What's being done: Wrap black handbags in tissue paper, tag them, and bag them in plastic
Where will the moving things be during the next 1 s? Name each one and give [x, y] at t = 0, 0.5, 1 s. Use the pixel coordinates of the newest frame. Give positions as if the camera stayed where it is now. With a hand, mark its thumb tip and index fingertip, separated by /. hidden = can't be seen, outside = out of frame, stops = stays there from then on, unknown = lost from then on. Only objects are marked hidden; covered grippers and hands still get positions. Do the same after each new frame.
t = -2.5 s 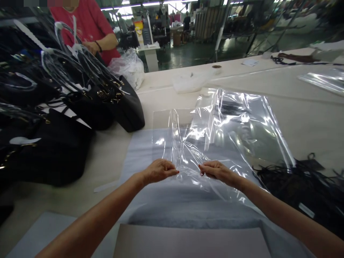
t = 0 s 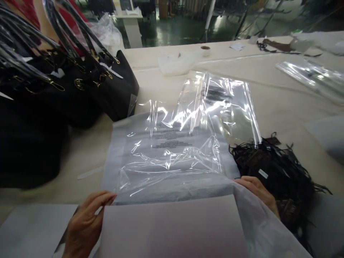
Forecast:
tissue-wrapped black handbag: [188, 197] [188, 197] [177, 228]
white cardboard sheet: [172, 231] [172, 231] [177, 237]
left hand: [110, 203]/[113, 200] [111, 191]/[107, 202] [123, 210]/[108, 207]
right hand: [237, 192]/[232, 185] [234, 174]/[242, 185] [219, 195]/[233, 189]

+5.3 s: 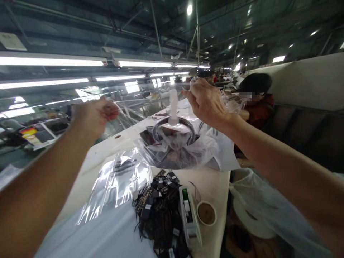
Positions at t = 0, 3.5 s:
clear plastic bag: [172, 133] [157, 183]
tissue-wrapped black handbag: [177, 147] [163, 185]
right hand: [185, 92]/[188, 97] outside

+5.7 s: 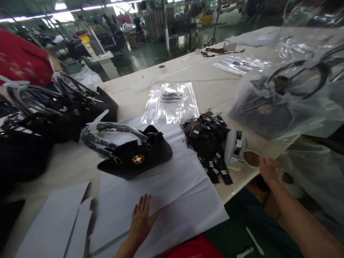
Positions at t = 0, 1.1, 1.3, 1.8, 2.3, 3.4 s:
white tissue paper sheet: [161, 186] [152, 181] [151, 185] [149, 183] [144, 181] [123, 206]
left hand: [151, 212]/[150, 197] [149, 212]/[146, 201] [149, 218]/[145, 198] [144, 223]/[140, 204] [126, 207]/[130, 200] [123, 218]/[130, 222]

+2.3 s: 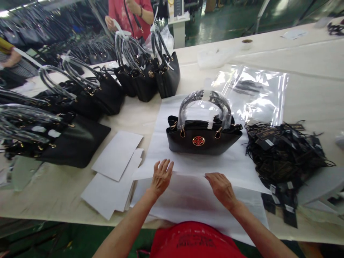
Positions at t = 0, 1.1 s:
white tissue paper sheet: [199, 163] [197, 176]
left hand: [169, 173]/[173, 169] [185, 188]/[183, 192]
right hand: [208, 178]/[205, 177] [204, 198]/[194, 190]

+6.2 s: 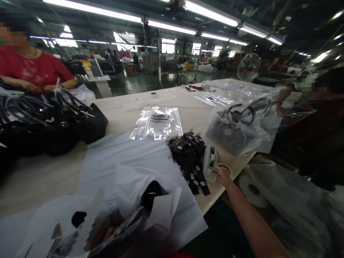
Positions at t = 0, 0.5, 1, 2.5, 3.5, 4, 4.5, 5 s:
black handbag with gold emblem: hidden hidden [139, 212] [135, 210] [128, 192] [124, 182] [119, 189] [119, 189]
white tissue paper sheet: hidden hidden [144, 195] [133, 220] [137, 192] [139, 179] [135, 199] [135, 199]
black hang tag with string: hidden hidden hidden hidden hidden [195, 177] [196, 179] [177, 181]

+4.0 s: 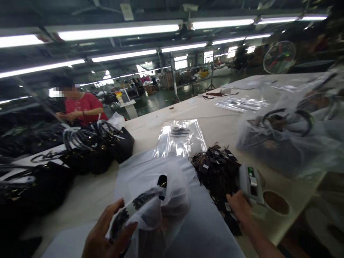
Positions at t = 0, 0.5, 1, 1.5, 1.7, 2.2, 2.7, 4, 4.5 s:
black handbag with gold emblem: [148, 215] [144, 224] [144, 224] [144, 224] [144, 224] [144, 224] [144, 224] [145, 225] [144, 229]
white tissue paper sheet: [164, 204] [161, 231] stops
black hang tag with string: [231, 208] [235, 217] [209, 221] [195, 225] [194, 226] [205, 225] outside outside outside
left hand: [129, 220]/[122, 202] [183, 257]/[187, 240] outside/[215, 255] outside outside outside outside [128, 239]/[135, 239] [117, 252]/[119, 253]
right hand: [230, 194]/[236, 195] [231, 201]/[228, 197] [211, 224]/[210, 220] [199, 228]/[199, 223] [197, 228]/[197, 224] [207, 229]/[210, 225] outside [129, 239]/[130, 241] [135, 240]/[140, 243]

